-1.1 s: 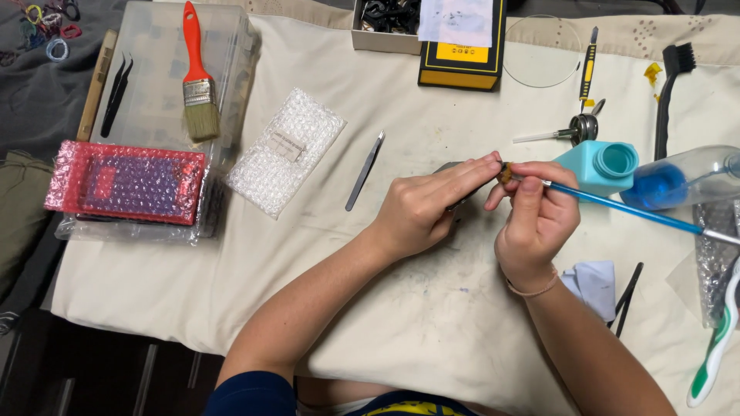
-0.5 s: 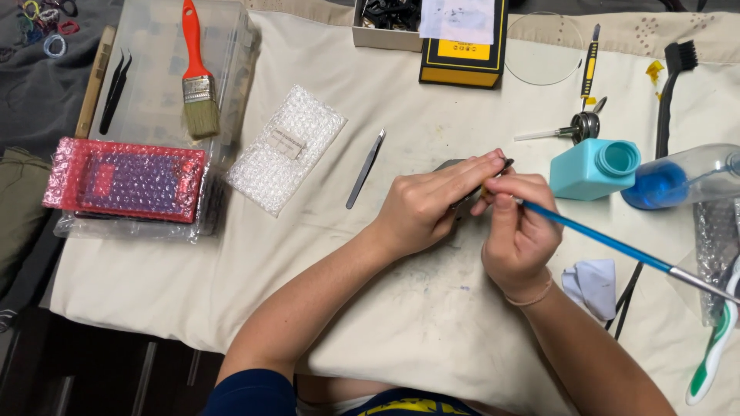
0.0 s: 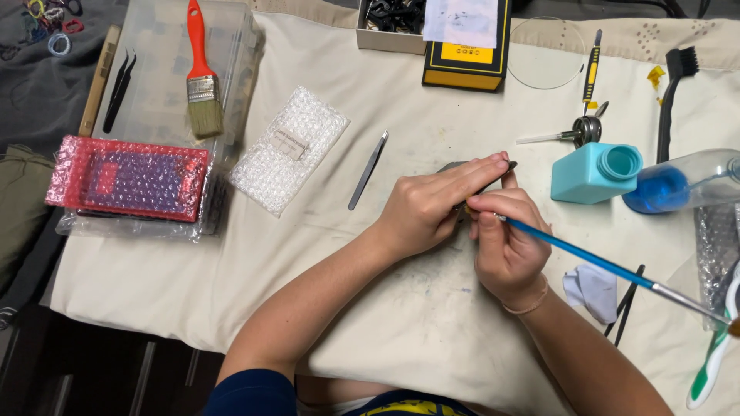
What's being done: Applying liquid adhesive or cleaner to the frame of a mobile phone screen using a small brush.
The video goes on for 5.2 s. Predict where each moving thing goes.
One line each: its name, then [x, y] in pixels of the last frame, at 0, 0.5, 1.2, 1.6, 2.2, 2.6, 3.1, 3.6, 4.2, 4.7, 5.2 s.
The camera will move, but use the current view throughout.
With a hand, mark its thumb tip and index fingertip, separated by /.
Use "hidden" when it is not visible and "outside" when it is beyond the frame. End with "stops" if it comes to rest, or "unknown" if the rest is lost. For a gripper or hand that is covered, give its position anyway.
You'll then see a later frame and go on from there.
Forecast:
small blue double-ended brush: [595, 259] [589, 260] [637, 219] [638, 209] [632, 201] [631, 223] [604, 248] [590, 259] [590, 261] [616, 239] [627, 223]
left hand: [472, 185]/[503, 165] [477, 193]/[502, 165] [460, 183]/[503, 170] [458, 180]/[502, 168] [455, 179]/[502, 166] [456, 179]/[501, 166] [458, 179]/[497, 165] [469, 184]/[498, 163] [468, 183]/[498, 162] [459, 178]/[499, 164] [459, 177]/[499, 165]
right hand: [488, 204]/[473, 197] [474, 209]/[463, 204] [534, 179]/[516, 175] [538, 174]/[523, 170] [544, 171]/[532, 164] [538, 175]/[525, 167] [498, 197]/[486, 190] [483, 208]/[471, 196] [487, 201]/[473, 192] [521, 183]/[509, 177] [536, 178]/[523, 169]

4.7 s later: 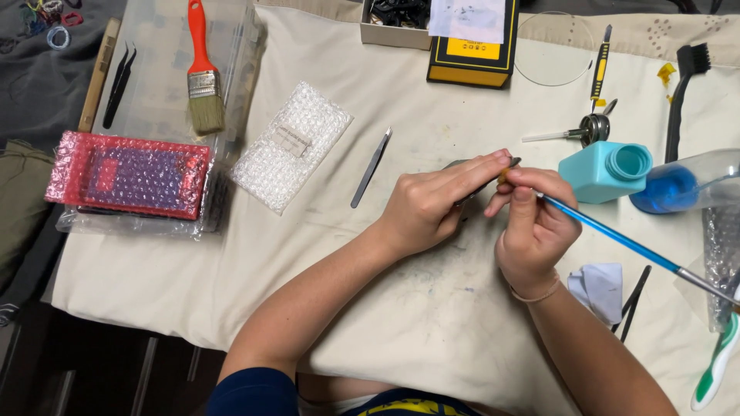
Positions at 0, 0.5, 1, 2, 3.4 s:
dark phone screen assembly: [476, 183] [476, 182] [455, 154] [420, 152] [440, 176]
small blue double-ended brush: [624, 240] [636, 223] [642, 194] [501, 154] [501, 154]
left hand: [465, 176]/[507, 162] [464, 176]/[506, 164] [453, 162]/[479, 124] [423, 135]/[415, 107] [438, 153]/[432, 108]
right hand: [528, 182]/[515, 176] [543, 177]/[529, 168] [548, 159]/[533, 154] [469, 222]/[470, 227] [627, 98]/[606, 72]

